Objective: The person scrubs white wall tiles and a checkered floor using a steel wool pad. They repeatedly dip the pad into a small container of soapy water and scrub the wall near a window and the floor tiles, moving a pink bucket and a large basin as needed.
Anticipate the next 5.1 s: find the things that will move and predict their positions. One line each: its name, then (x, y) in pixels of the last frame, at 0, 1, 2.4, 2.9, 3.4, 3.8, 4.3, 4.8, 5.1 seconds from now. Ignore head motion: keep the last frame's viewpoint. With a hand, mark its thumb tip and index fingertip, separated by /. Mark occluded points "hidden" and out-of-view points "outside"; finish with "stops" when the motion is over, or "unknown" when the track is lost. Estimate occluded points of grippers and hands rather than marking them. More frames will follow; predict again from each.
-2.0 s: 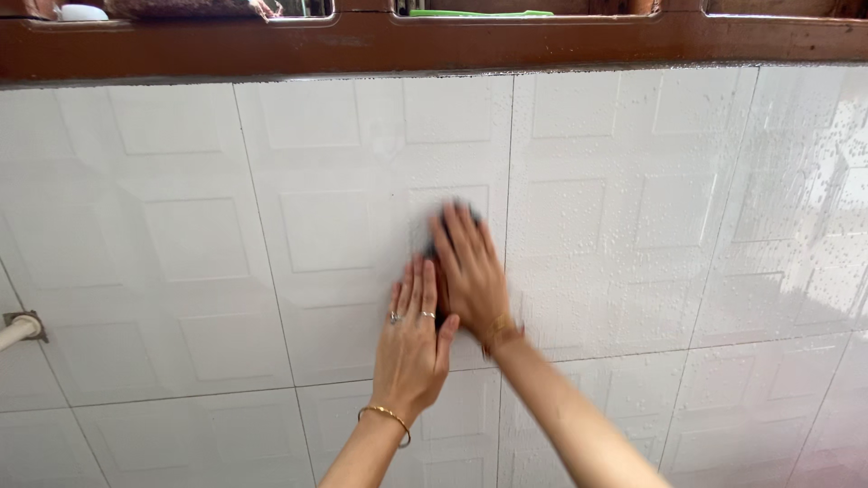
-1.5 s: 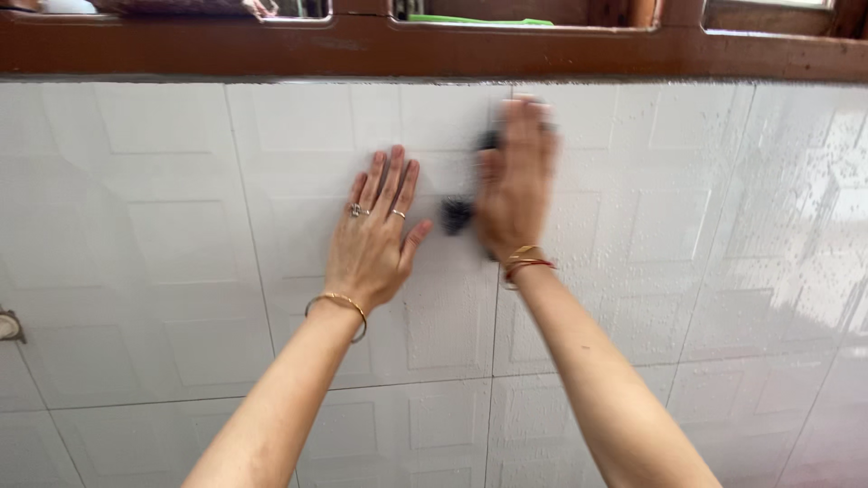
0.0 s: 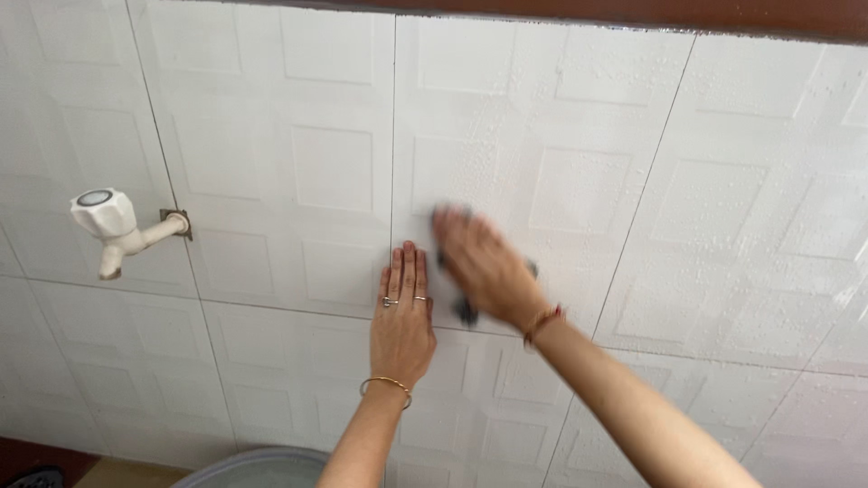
steel wool pad: (468, 264) (444, 273) (406, 274) (482, 86) (543, 355) (612, 89) (617, 304) (688, 178) (640, 332)
left hand: (414, 310)/(417, 253) (422, 309)/(396, 286) (399, 303)/(363, 261) (469, 289)/(431, 235) (534, 220)/(500, 160) (538, 227)/(506, 166) (541, 291)/(549, 227) (588, 286)/(576, 221) (598, 286)/(595, 219)
right hand: (450, 264)/(440, 223) (422, 270)/(388, 246) (389, 283)/(365, 246) (454, 98)/(450, 39) (518, 359)/(489, 335) (589, 85)/(603, 26) (594, 305)/(591, 266) (670, 179)/(710, 137) (619, 324)/(639, 288)

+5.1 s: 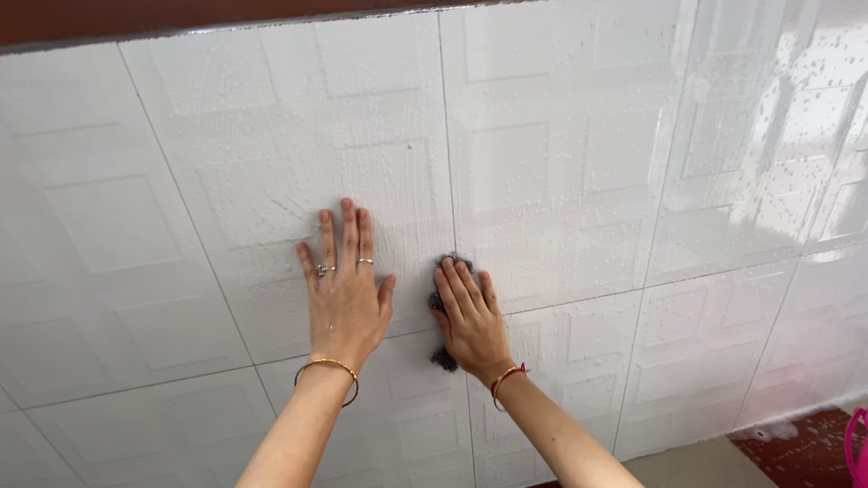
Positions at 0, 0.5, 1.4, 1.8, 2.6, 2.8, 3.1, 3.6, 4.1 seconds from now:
steel wool pad: (450, 305) (433, 114) (462, 111) (491, 285) (540, 279) (543, 222) (572, 97) (568, 261) (382, 315)
left hand: (392, 274)/(361, 210) (397, 264)/(369, 194) (427, 272)/(411, 182) (441, 275)/(431, 182) (485, 296)/(504, 191) (489, 295)/(508, 193) (504, 286)/(506, 196) (494, 312)/(500, 232) (373, 380)/(332, 324)
right hand: (433, 303)/(437, 263) (418, 116)/(436, 64) (452, 105)/(474, 54) (477, 280)/(489, 243) (525, 274)/(544, 239) (529, 211)/(549, 172) (573, 79)/(602, 33) (554, 241)/(617, 239) (345, 352)/(362, 297)

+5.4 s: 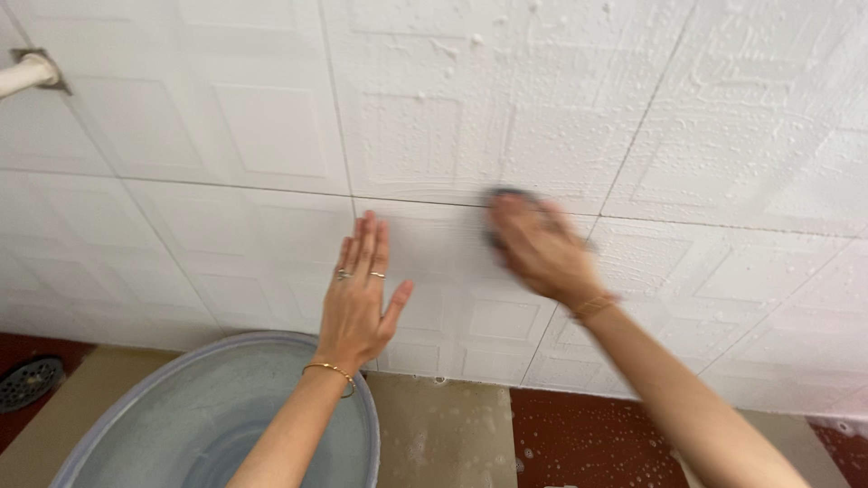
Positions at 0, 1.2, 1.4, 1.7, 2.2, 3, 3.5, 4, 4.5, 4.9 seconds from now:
steel wool pad: (522, 224) (675, 259) (739, 276) (498, 247) (565, 265) (433, 297) (582, 250) (564, 345) (559, 211) (513, 338)
left hand: (407, 277)/(377, 219) (470, 288)/(438, 225) (471, 293)/(439, 229) (450, 288)/(410, 225) (449, 298)/(413, 239) (418, 307)/(388, 252) (481, 316)/(471, 258) (526, 343)/(519, 285) (453, 333)/(447, 278) (435, 354)/(436, 296)
right hand: (500, 250)/(495, 212) (646, 257)/(691, 225) (727, 264)/(793, 255) (463, 257)/(486, 222) (535, 281)/(551, 245) (394, 312)/(378, 281) (550, 267)/(548, 233) (544, 364)/(512, 347) (526, 241)/(528, 200) (495, 362)/(465, 342)

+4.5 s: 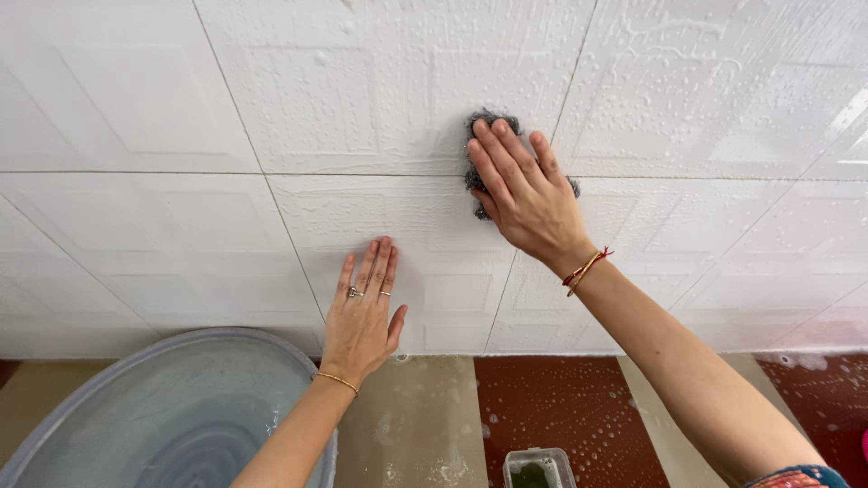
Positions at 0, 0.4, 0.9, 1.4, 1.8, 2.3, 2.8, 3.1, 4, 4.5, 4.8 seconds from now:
steel wool pad: (505, 163) (475, 304) (438, 165) (426, 305) (454, 295) (379, 384) outside outside outside outside outside
large grey-blue basin: (183, 423) (183, 423) (183, 423) (183, 423) outside outside outside outside outside stops
left hand: (407, 306)/(394, 248) (391, 330)/(385, 269) (366, 330)/(376, 270) (351, 390)/(345, 312) (358, 425)/(338, 409) outside outside outside (327, 478)/(348, 437) (567, 472)/(582, 454) (498, 449)/(513, 426)
right hand: (474, 199)/(469, 153) (459, 331)/(426, 314) (423, 200)/(400, 161) (417, 332)/(379, 318) (436, 325)/(392, 309) (330, 350)/(338, 343) (311, 441)/(314, 454) outside outside/(418, 461) (591, 473)/(590, 441) outside/(576, 454)

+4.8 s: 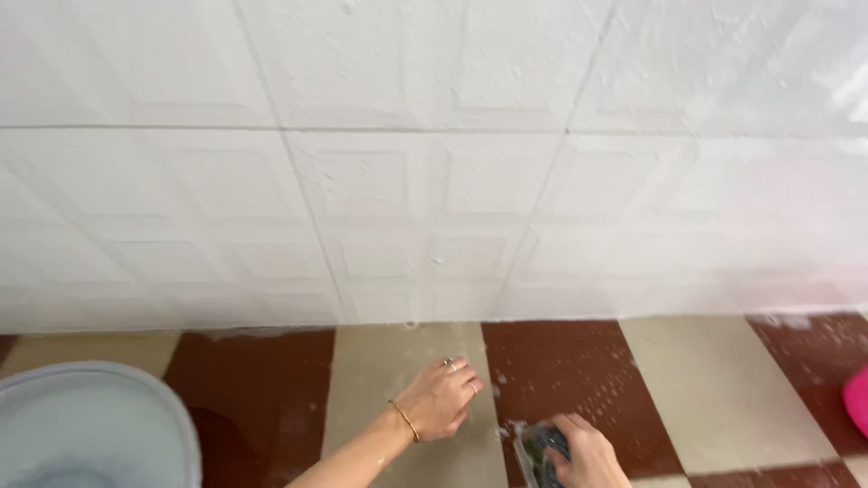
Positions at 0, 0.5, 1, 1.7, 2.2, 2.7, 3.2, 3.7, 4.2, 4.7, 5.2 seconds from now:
steel wool pad: (545, 451) (339, 63) (363, 255) (325, 247) (279, 153) (312, 145) (351, 283) (321, 228) (353, 257) (354, 296) (493, 302)
left hand: (463, 404)/(477, 382) (321, 260)/(313, 190) (316, 330)/(297, 260) (284, 316)/(254, 254) (266, 301)/(228, 234) (268, 308)/(233, 238) (290, 333)/(268, 265) (290, 344)/(265, 280) (285, 354)/(271, 289) (302, 361)/(288, 298) (341, 362)/(343, 297)
right hand: (545, 441)/(539, 406) (332, 105)/(314, 55) (374, 270)/(332, 268) (329, 272)/(287, 259) (276, 197)/(248, 162) (307, 176)/(271, 147) (347, 304)/(311, 296) (322, 258)/(292, 239) (354, 281)/(318, 268) (353, 319)/(322, 307) (488, 322)/(449, 319)

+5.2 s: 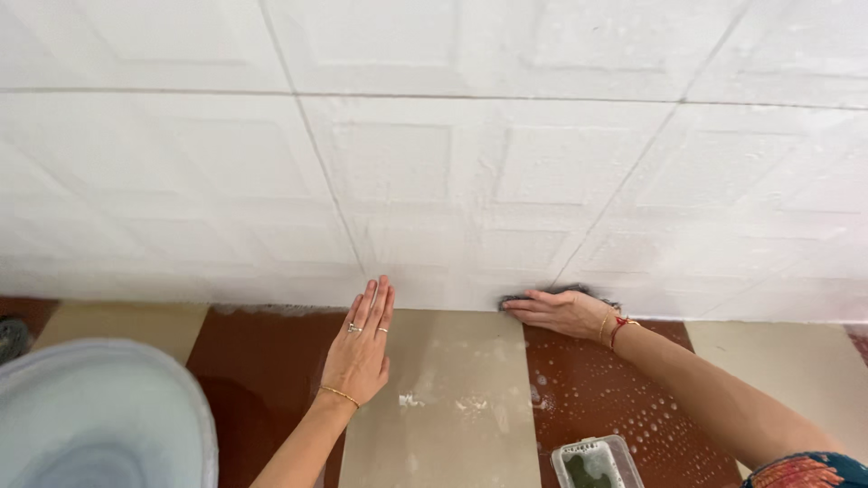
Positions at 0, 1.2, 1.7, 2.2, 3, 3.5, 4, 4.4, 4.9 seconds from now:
steel wool pad: (556, 298) (606, 152) (573, 289) (681, 214) (740, 197) (699, 263) (764, 270) (783, 237) (779, 281)
left hand: (385, 352)/(390, 283) (496, 279)/(517, 211) (521, 292)/(552, 226) (552, 281)/(585, 221) (586, 282)/(637, 218) (595, 299)/(655, 241) (618, 278)/(687, 221) (616, 286)/(674, 221) (640, 297)/(702, 232)
right hand: (548, 320)/(504, 313) (586, 192)/(584, 154) (579, 304)/(536, 298) (639, 225)/(703, 199) (738, 207)/(795, 190) (722, 260)/(742, 272) (792, 268)/(820, 274) (814, 231)/(845, 241) (831, 275)/(846, 286)

